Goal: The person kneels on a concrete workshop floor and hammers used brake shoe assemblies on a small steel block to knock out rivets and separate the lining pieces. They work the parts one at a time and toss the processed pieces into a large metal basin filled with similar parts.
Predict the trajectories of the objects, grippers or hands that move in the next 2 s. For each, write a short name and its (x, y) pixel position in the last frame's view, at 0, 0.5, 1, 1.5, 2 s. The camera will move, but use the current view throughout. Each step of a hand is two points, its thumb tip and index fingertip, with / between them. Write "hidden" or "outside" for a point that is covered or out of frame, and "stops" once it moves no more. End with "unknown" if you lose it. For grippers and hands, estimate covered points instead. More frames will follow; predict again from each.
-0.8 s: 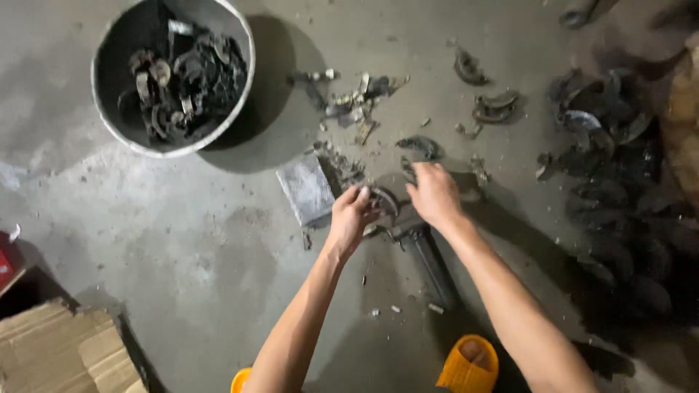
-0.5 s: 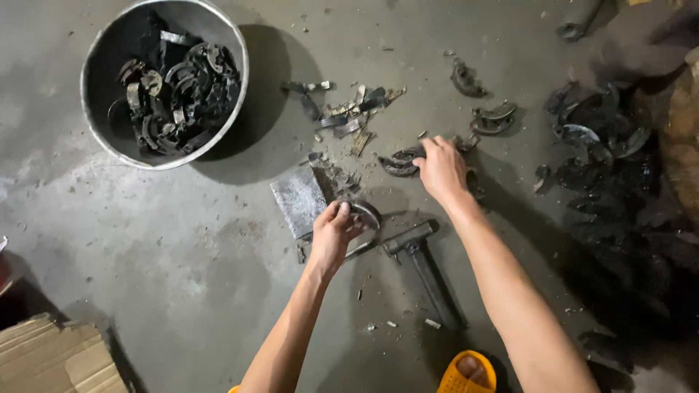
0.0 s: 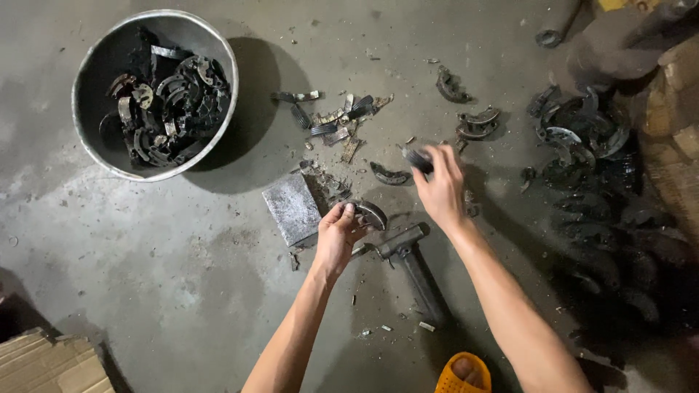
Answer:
curved brake shoe with metal rim: (370, 213) (363, 197) (288, 229) (296, 219) (293, 228)
dark-handled steel hammer: (414, 262) (414, 262) (414, 260) (271, 224) (260, 215)
dark curved brake shoe: (417, 159) (426, 167) (404, 176) stops
left hand: (349, 206)/(357, 204) (360, 191)/(355, 192) (274, 228)/(277, 231) (289, 228)/(279, 222) (291, 232)/(284, 228)
right hand: (414, 169)/(422, 151) (422, 176)/(435, 163) (424, 282)/(435, 265) (301, 228)/(317, 231) (292, 229)/(311, 230)

